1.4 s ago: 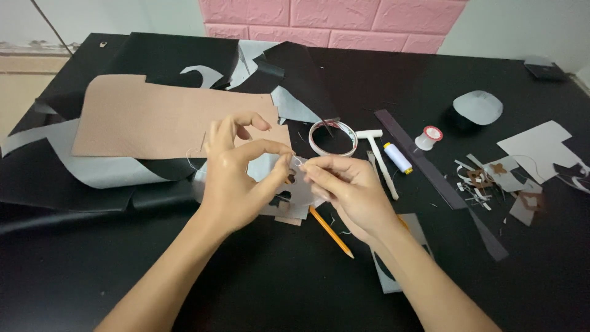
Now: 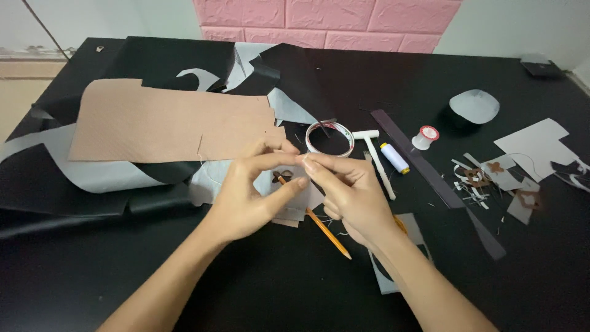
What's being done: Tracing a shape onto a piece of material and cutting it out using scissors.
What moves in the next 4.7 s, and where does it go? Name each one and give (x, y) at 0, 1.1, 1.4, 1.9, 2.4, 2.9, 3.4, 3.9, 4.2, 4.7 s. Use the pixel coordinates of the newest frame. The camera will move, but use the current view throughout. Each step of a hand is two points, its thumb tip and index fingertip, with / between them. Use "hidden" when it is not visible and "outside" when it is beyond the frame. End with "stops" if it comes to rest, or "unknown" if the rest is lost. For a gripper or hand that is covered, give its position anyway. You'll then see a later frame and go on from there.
white thread with needle: (299, 160) (306, 171) (301, 161) (301, 166) (298, 167) (339, 181) (354, 186) (377, 185) (327, 205) (355, 205)
orange-handled scissors: (399, 223) (399, 223) (399, 223) (399, 223) (399, 223) (399, 223) (399, 223) (392, 223) (432, 211) (486, 229)
left hand: (305, 181)/(312, 163) (305, 180)/(312, 183) (291, 170)/(297, 171) (294, 174)/(304, 174) (288, 163)/(293, 171) (334, 188)/(343, 174) (361, 194)/(368, 184) (387, 187)/(393, 186) (414, 172)/(417, 171) (452, 176)/(457, 179)
right hand: (310, 167)/(293, 156) (319, 159)/(305, 153) (328, 151)/(315, 147) (322, 153)/(309, 150) (314, 171)/(307, 169) (343, 181)/(337, 180) (395, 222)/(391, 208) (389, 238)/(389, 223) (416, 235)/(422, 211) (474, 235)/(448, 226)

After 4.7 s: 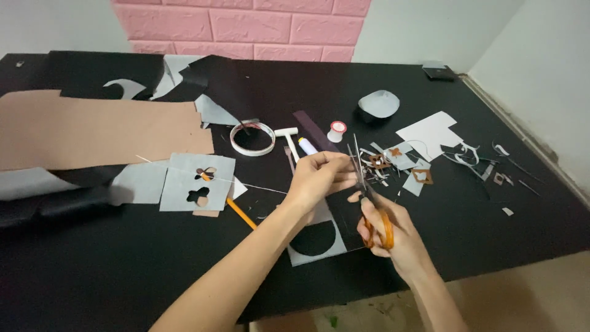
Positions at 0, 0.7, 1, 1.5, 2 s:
white thread with needle: (272, 191) (277, 188) (259, 186) (247, 179) (310, 161)
orange-handled scissors: (366, 196) (374, 195) (358, 199) (336, 209) (336, 209)
left hand: (347, 158)/(353, 160) (356, 156)/(359, 159) (337, 159)/(340, 158) (323, 159)/(326, 157) (305, 162)/(310, 160)
right hand: (366, 204)/(351, 201) (363, 203)/(356, 190) (346, 218)/(361, 201) (339, 181)/(338, 167) (344, 139)/(338, 161)

